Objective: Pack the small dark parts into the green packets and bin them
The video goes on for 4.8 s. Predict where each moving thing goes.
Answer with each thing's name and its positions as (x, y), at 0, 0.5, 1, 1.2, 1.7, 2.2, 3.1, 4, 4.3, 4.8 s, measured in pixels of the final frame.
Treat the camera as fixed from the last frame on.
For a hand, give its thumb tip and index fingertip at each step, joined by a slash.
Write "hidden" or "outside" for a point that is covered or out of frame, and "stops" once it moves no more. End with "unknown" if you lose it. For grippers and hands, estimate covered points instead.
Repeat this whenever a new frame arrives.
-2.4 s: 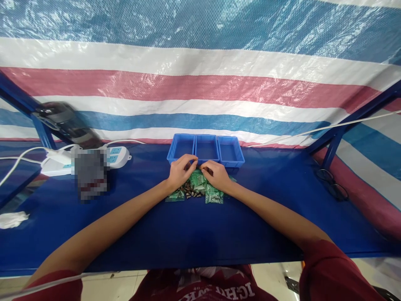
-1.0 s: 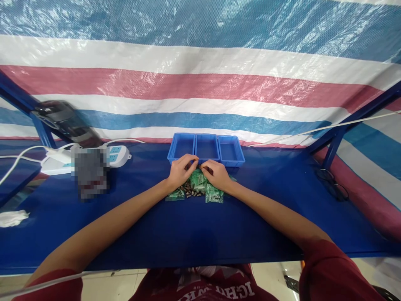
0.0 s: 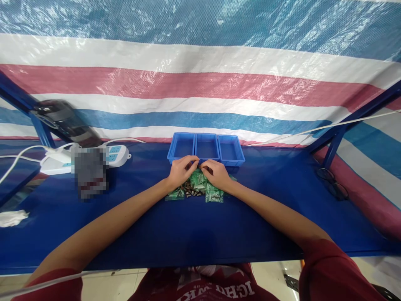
right hand: (203, 169)/(201, 171) (203, 169)/(201, 171) (202, 169)/(200, 172) (202, 169)/(200, 171) (202, 169)/(200, 172) (202, 169)/(200, 171) (202, 170)/(200, 172) (202, 170)/(200, 173) (201, 171)/(200, 173) (196, 185)/(194, 171)

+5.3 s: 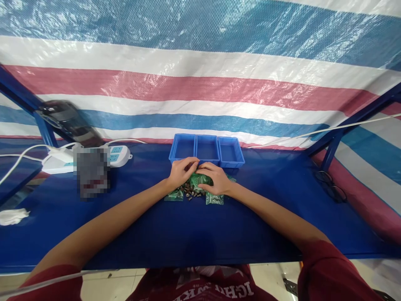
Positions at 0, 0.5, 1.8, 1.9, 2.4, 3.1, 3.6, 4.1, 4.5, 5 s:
green packet: (200, 179) (198, 178) (203, 163) stops
right hand: (198, 186)/(194, 174) (204, 174)/(197, 173) (206, 167)/(211, 175) (206, 167)/(209, 172) (206, 167)/(210, 174) (205, 167)/(206, 171) (206, 167)/(202, 166) stops

